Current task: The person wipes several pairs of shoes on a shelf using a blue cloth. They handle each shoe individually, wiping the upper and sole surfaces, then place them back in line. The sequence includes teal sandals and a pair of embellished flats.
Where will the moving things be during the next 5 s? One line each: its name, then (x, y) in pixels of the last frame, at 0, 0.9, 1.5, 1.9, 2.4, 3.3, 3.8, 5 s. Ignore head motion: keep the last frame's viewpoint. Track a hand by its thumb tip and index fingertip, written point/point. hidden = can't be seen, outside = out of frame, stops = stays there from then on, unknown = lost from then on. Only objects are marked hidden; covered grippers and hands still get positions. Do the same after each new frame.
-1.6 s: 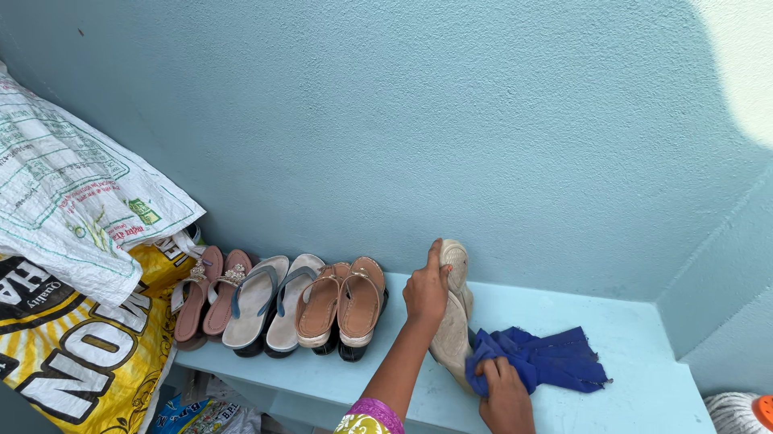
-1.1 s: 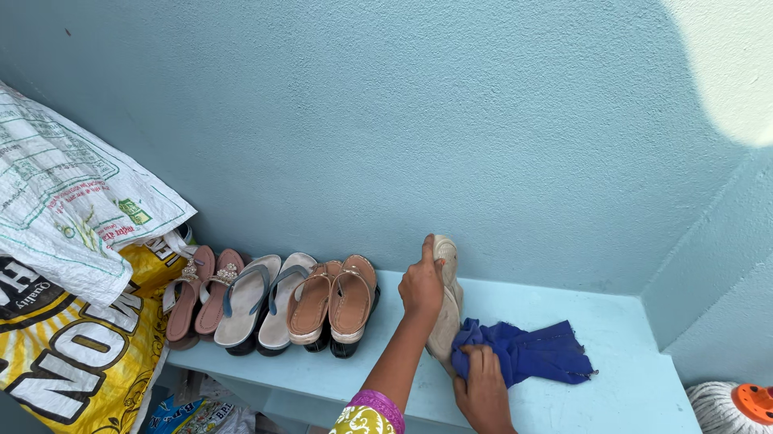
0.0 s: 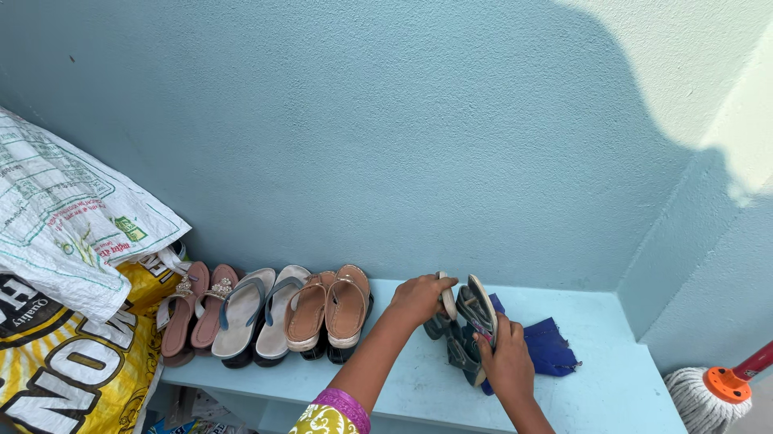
blue cloth: (541, 350) (541, 350) (541, 350) (516, 329) (526, 353) (525, 341) (467, 353) (462, 343)
teal strappy sandal: (442, 309) (402, 327) (409, 338) (409, 337) (408, 340) (407, 335) (388, 300) (417, 314)
teal strappy sandal: (475, 328) (455, 328) (455, 331) (450, 331) (448, 328) (448, 319) (416, 294) (390, 331)
left hand: (435, 306)/(451, 281) (402, 295)/(416, 286) (438, 305)/(455, 281) (434, 288)/(439, 279) (432, 287)/(437, 279) (425, 276)/(431, 272) (378, 275)/(377, 265) (419, 294)/(404, 274)
right hand: (476, 335)/(497, 315) (468, 329)/(475, 308) (464, 329)/(470, 306) (468, 301)/(480, 276) (474, 350)/(482, 333) (474, 342)/(483, 322) (392, 340)/(397, 315) (461, 293)/(470, 280)

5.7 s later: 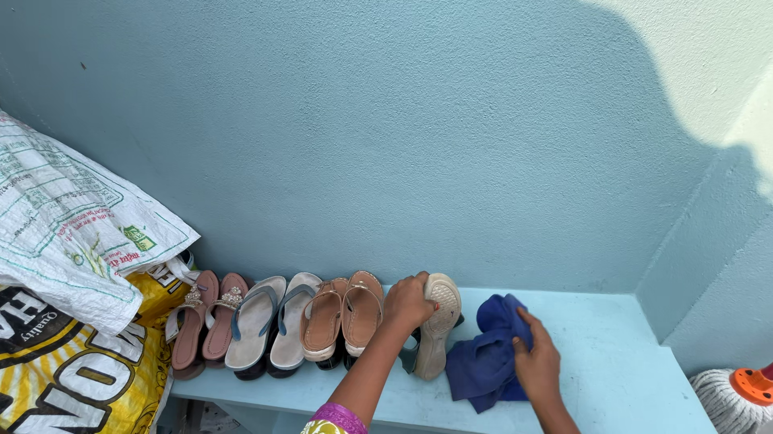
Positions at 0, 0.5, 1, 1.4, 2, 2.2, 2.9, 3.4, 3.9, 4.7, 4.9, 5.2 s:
blue cloth: (490, 356) (511, 358) (456, 329) (427, 370) (602, 368) (568, 358) (541, 387) (580, 368) stops
teal strappy sandal: (436, 323) (411, 259) (409, 251) (421, 270) (384, 309) (373, 314) (395, 330) (454, 335) (464, 315) (427, 333) (424, 337) (407, 336)
teal strappy sandal: (412, 350) (433, 234) (427, 219) (441, 237) (409, 278) (398, 280) (427, 305) (491, 335) (502, 329) (492, 338) (489, 337) (460, 336)
left hand: (438, 310)/(427, 287) (406, 276)/(395, 248) (399, 273)/(384, 245) (403, 291)/(387, 260) (382, 320)/(366, 288) (378, 324)/(364, 291) (399, 328)/(389, 296) (449, 321)/(419, 287) (506, 368)/(462, 332) (420, 380)/(402, 354) (411, 380)/(399, 359) (385, 379)/(373, 366)
right hand: (517, 344)/(522, 314) (505, 343)/(549, 332) (461, 309)/(455, 280) (428, 358)/(399, 350) (606, 362)/(619, 329) (558, 351)/(575, 317) (542, 356)/(522, 342) (499, 361)/(513, 344) (496, 378)/(517, 353) (485, 399)/(517, 351) (480, 400)/(509, 350) (459, 400)/(483, 346)

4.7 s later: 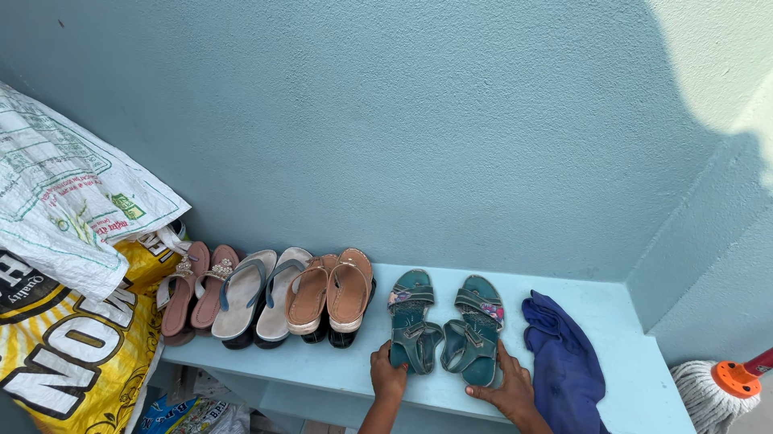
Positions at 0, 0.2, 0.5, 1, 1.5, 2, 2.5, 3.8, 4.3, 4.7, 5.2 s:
teal strappy sandal: (412, 321) (408, 324) (392, 322) (384, 317) (385, 321) (388, 334) stops
teal strappy sandal: (476, 329) (472, 328) (444, 325) (430, 315) (435, 320) (440, 333) stops
left hand: (404, 366)/(388, 340) (395, 366)/(384, 345) (369, 363)/(359, 350) (381, 362)/(359, 346) (377, 363)/(350, 347) (427, 413)/(396, 381) (510, 424)/(500, 377) outside outside outside outside
right hand: (467, 388)/(502, 342) (462, 388)/(494, 341) (441, 388)/(469, 336) (425, 379)/(456, 327) (424, 374)/(462, 330) (447, 410)/(469, 359) (525, 426)/(535, 378) outside outside outside outside

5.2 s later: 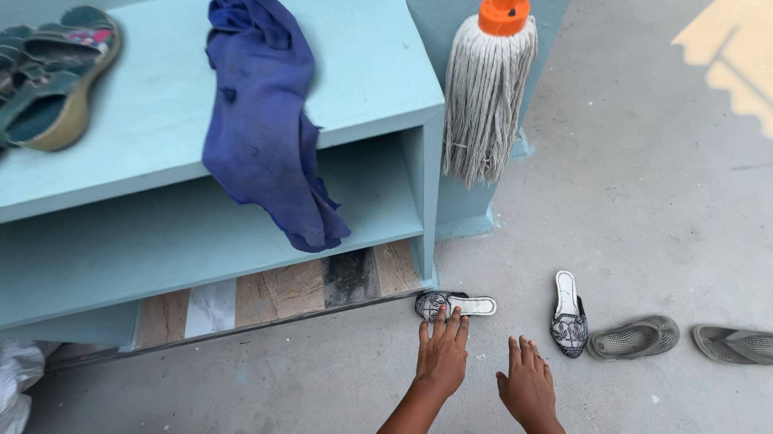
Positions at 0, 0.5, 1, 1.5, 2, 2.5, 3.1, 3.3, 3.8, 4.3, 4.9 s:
blue cloth: (263, 121) (263, 121) (263, 121) (263, 121) (263, 121) (263, 121) (263, 121) (263, 121) (263, 121) (431, 220) (444, 210)
black and white embellished flat: (455, 306) (455, 278) (434, 287) (409, 313) (389, 310) (386, 258) (390, 237) (402, 208) (384, 239) stops
black and white embellished flat: (568, 315) (616, 280) (508, 314) (446, 315) (412, 304) (408, 256) (409, 239) (398, 242) (410, 241) (418, 246) (417, 234)
left hand: (463, 353)/(462, 319) (426, 314)/(456, 285) (417, 301)/(423, 295) (402, 337)/(404, 334) (382, 332)/(385, 330) (388, 284)/(393, 278) (394, 248)/(400, 246) (379, 212)/(385, 214) (387, 232)/(386, 219) (411, 264)/(403, 241) (417, 260)/(413, 243)
right hand: (499, 374)/(514, 338) (600, 307)/(603, 274) (501, 313)/(515, 316) (425, 332)/(434, 326) (403, 324)/(409, 317) (409, 277)/(412, 271) (407, 246)/(412, 239) (394, 230)/(402, 240) (416, 241)/(417, 236) (468, 228)/(467, 233) (446, 225)/(451, 221)

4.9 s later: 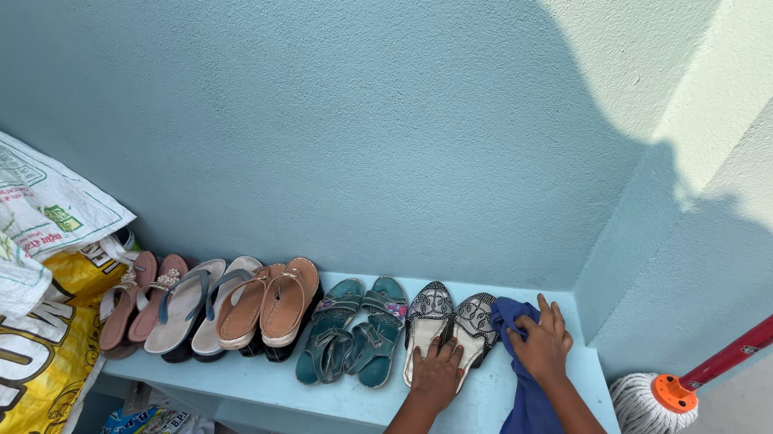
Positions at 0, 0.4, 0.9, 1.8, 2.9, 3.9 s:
blue cloth: (522, 362) (512, 351) (511, 338) (509, 350) (439, 279) (453, 320)
black and white embellished flat: (467, 339) (469, 336) (468, 335) (468, 356) (469, 347) (461, 353)
left hand: (462, 370)/(461, 343) (469, 359)/(474, 343) (467, 321)/(457, 318) (445, 328)/(454, 339) (433, 330)/(458, 335) (424, 329)/(444, 334)
right hand: (509, 331)/(516, 325) (497, 346)/(505, 325) (497, 347)/(506, 324) (510, 331)/(510, 310) (462, 338)/(444, 317) (490, 368)/(483, 349)

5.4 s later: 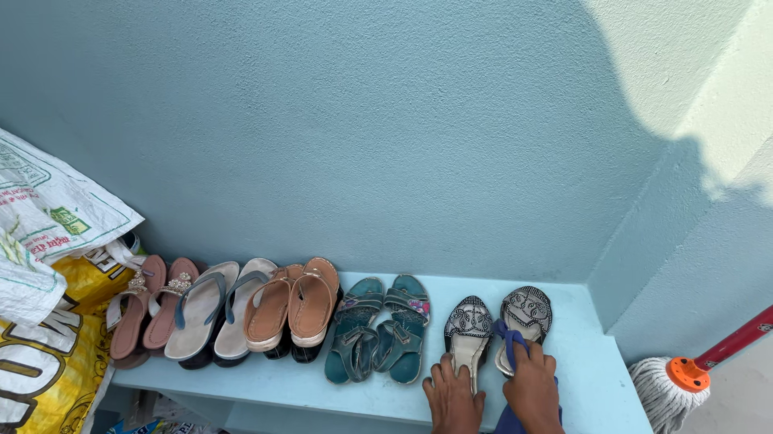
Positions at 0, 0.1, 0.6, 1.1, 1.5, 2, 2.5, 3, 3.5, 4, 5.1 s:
blue cloth: (515, 374) (517, 360) (494, 342) (494, 331) (495, 335) (475, 360) (515, 368) (506, 377) (506, 396) (500, 378) (477, 376)
left hand: (480, 400)/(466, 376) (487, 394)/(475, 365) (481, 361)/(467, 328) (474, 368)/(463, 337) (474, 369)/(464, 338) (471, 374)/(463, 343) (481, 370)/(466, 340) (475, 366)/(467, 354) (473, 410)/(439, 343) (473, 406)/(437, 348) (477, 405)/(439, 350)
right hand: (520, 382)/(517, 344) (516, 368)/(518, 331) (455, 323)/(460, 299) (457, 320)/(451, 301) (454, 331)/(441, 311) (462, 346)/(440, 328) (500, 359)/(503, 333) (478, 366)/(487, 352) (450, 370)/(458, 347) (444, 346)/(457, 332) (453, 340)/(460, 342)

